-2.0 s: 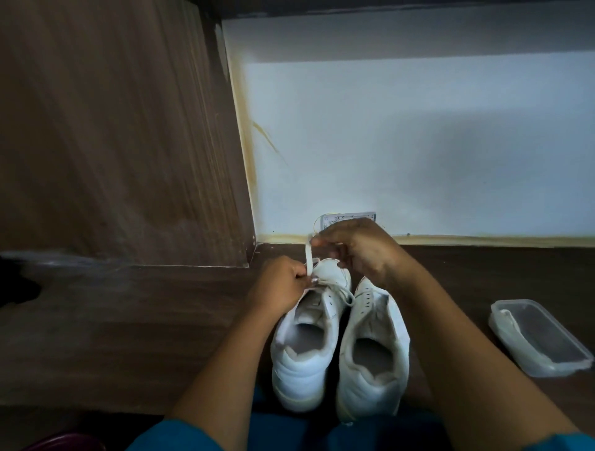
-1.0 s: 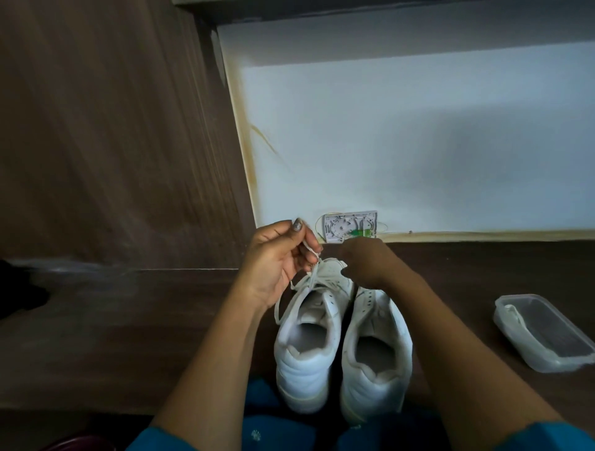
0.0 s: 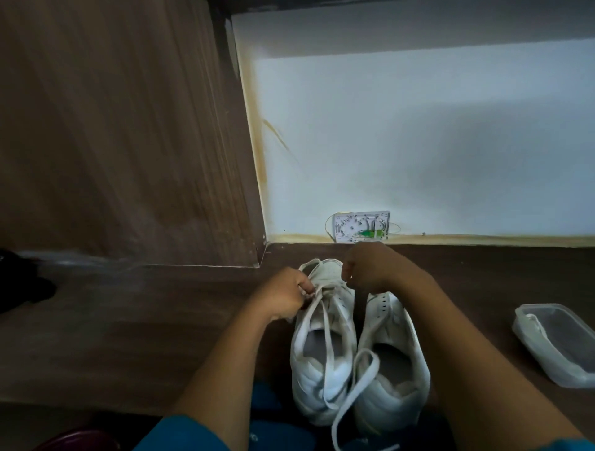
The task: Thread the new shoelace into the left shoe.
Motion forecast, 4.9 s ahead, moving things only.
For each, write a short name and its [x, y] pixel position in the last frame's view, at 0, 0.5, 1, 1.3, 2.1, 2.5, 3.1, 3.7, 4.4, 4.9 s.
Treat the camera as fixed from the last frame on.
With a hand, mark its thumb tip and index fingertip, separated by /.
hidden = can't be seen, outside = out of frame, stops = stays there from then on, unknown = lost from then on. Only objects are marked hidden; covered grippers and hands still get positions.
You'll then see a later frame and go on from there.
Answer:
flat white shoelace: [325, 312] [323, 313] [312, 314] [323, 296] [331, 284] [349, 289] [347, 290] [349, 288] [343, 296] [341, 289]
left hand: [301, 297]/[316, 296] [322, 295]/[316, 290] [316, 305]/[315, 302] [308, 260]/[316, 258] [326, 213]/[306, 246] [340, 210]/[320, 240] [331, 227]/[320, 252] [334, 277]/[334, 286] [323, 297]/[332, 300] [317, 302]/[333, 298]
right hand: [355, 275]/[350, 278] [325, 300]/[333, 291] [319, 313]/[332, 307] [310, 276]/[302, 273] [342, 246]/[348, 245] [375, 220]/[365, 220] [365, 240]/[361, 239] [364, 207]/[350, 210] [348, 259]/[340, 287] [343, 285]/[347, 283]

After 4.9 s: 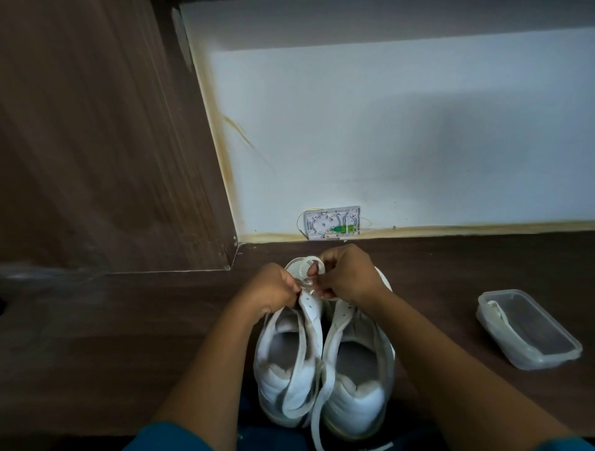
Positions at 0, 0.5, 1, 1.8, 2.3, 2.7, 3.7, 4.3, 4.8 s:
flat white shoelace: [308, 288] [305, 291] [296, 292] [291, 284] [290, 287] [299, 289] [299, 287] [302, 298] [296, 310]
left hand: [286, 303]/[301, 298] [285, 308]/[293, 305] [287, 255]/[286, 259] [274, 230]/[282, 244] [282, 237]/[283, 259] [275, 249]/[272, 208] [271, 271]/[278, 270] [291, 300]/[298, 302] [285, 307]/[294, 308]
right hand: [310, 284]/[313, 282] [300, 291]/[303, 286] [301, 311]/[299, 278] [304, 282]/[302, 288] [299, 281]/[290, 278] [307, 247]/[309, 262] [319, 228]/[321, 237] [314, 292]/[297, 265] [299, 314]/[297, 293]

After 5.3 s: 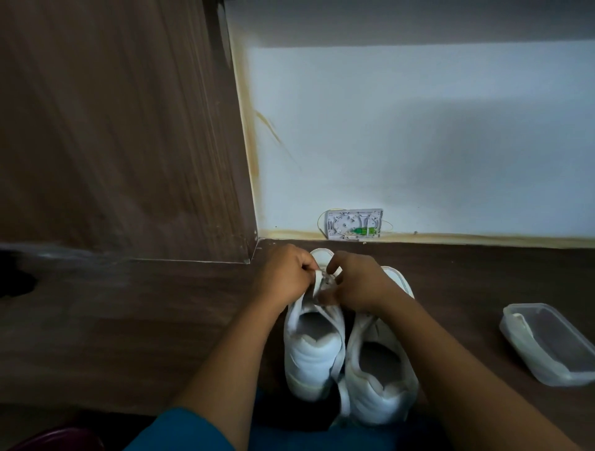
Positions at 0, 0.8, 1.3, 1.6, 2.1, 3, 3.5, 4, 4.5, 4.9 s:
flat white shoelace: [318, 284] [314, 298] [314, 294] [317, 287] [331, 244] [331, 226] [327, 205] [341, 256] [359, 290] [335, 295]
left hand: [309, 274]/[321, 277] [311, 304]/[320, 298] [310, 294]/[316, 290] [315, 287]/[322, 284] [338, 247]/[335, 248] [325, 244]/[321, 259] [295, 219]/[289, 243] [334, 255]/[339, 267] [301, 288]/[306, 283] [297, 286]/[300, 289]
right hand: [313, 299]/[321, 275] [322, 273]/[325, 272] [325, 275]/[322, 273] [322, 256]/[331, 266] [322, 195]/[334, 222] [371, 160]/[375, 176] [443, 149]/[436, 154] [362, 199]/[352, 188] [375, 199]/[359, 199] [318, 261]/[328, 270]

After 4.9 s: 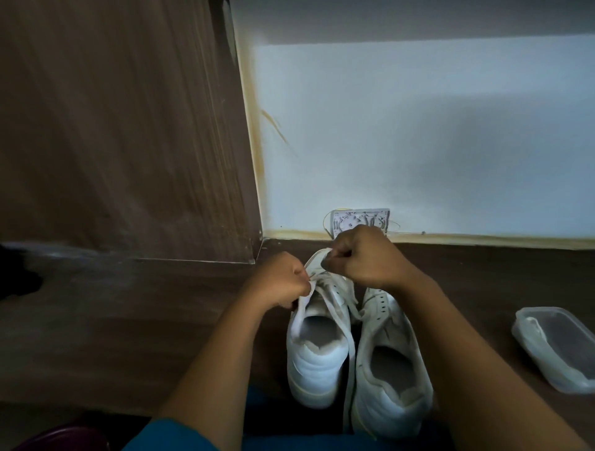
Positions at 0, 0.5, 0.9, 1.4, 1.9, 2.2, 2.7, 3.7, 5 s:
flat white shoelace: [342, 298] [332, 304] [331, 304] [331, 307] [335, 317] [334, 317] [334, 318] [317, 285] [302, 259]
left hand: [303, 288]/[306, 291] [298, 292]/[307, 288] [297, 293]/[306, 287] [300, 293]/[307, 286] [295, 295]/[304, 289] [294, 294]/[303, 287] [295, 292]/[306, 286] [290, 267]/[302, 275] [290, 257]/[301, 239]
right hand: [325, 262]/[335, 271] [314, 269]/[318, 281] [314, 274]/[318, 281] [315, 279]/[323, 281] [318, 278]/[328, 288] [312, 278]/[312, 282] [303, 284]/[316, 289] [320, 302]/[313, 277] [304, 227]/[292, 228]

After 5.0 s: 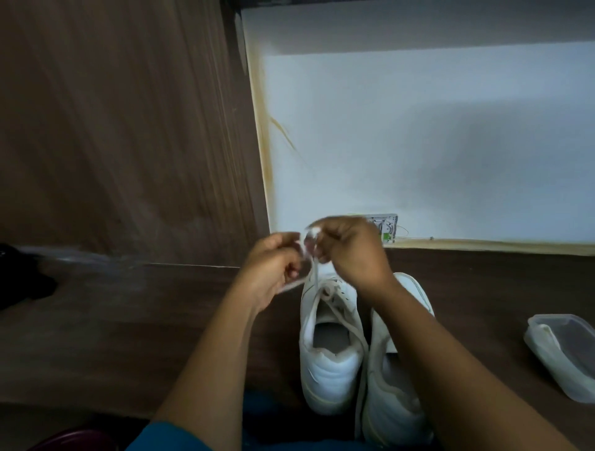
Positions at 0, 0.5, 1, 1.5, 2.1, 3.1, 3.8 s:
flat white shoelace: [311, 265] [303, 263] [308, 282] [361, 392] [325, 281] [336, 302] [335, 286]
left hand: [299, 262]/[310, 245] [292, 235]/[299, 232] [294, 281]/[299, 281] [311, 298]/[322, 286] [318, 224]/[317, 231] [318, 295]/[346, 287] [319, 270]/[334, 271]
right hand: [314, 233]/[302, 234] [319, 291]/[311, 285] [331, 304]/[334, 288] [325, 295]/[319, 266] [369, 209]/[369, 200] [348, 297]/[344, 280] [348, 289]/[366, 293]

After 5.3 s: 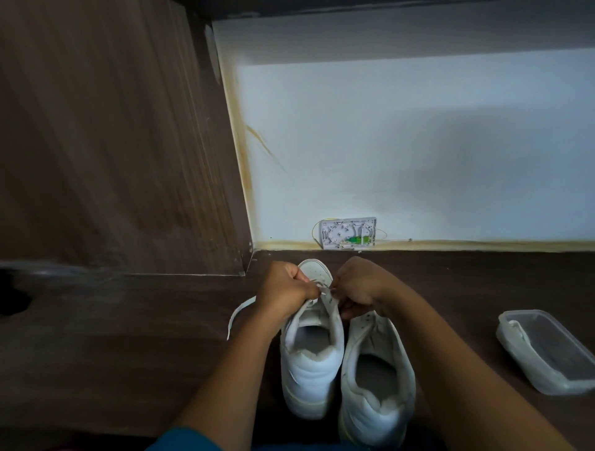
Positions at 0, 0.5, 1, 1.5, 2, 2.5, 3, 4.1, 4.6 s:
flat white shoelace: [321, 288] [313, 284] [321, 260] [324, 252] [335, 263] [331, 290] [318, 243] [282, 280] [283, 275]
left hand: [315, 295]/[309, 292] [312, 299]/[314, 282] [320, 273]/[328, 282] [321, 267]/[329, 275] [311, 281]/[324, 270] [326, 275]/[332, 253] [273, 258]/[277, 274] [286, 309]/[275, 273] [283, 300]/[272, 269]
right hand: [335, 300]/[335, 305] [334, 297]/[325, 300] [331, 236]/[327, 232] [326, 232]/[324, 233] [345, 214]/[336, 228] [311, 263]/[307, 275] [383, 222]/[380, 236] [302, 305]/[308, 305] [300, 306]/[308, 301]

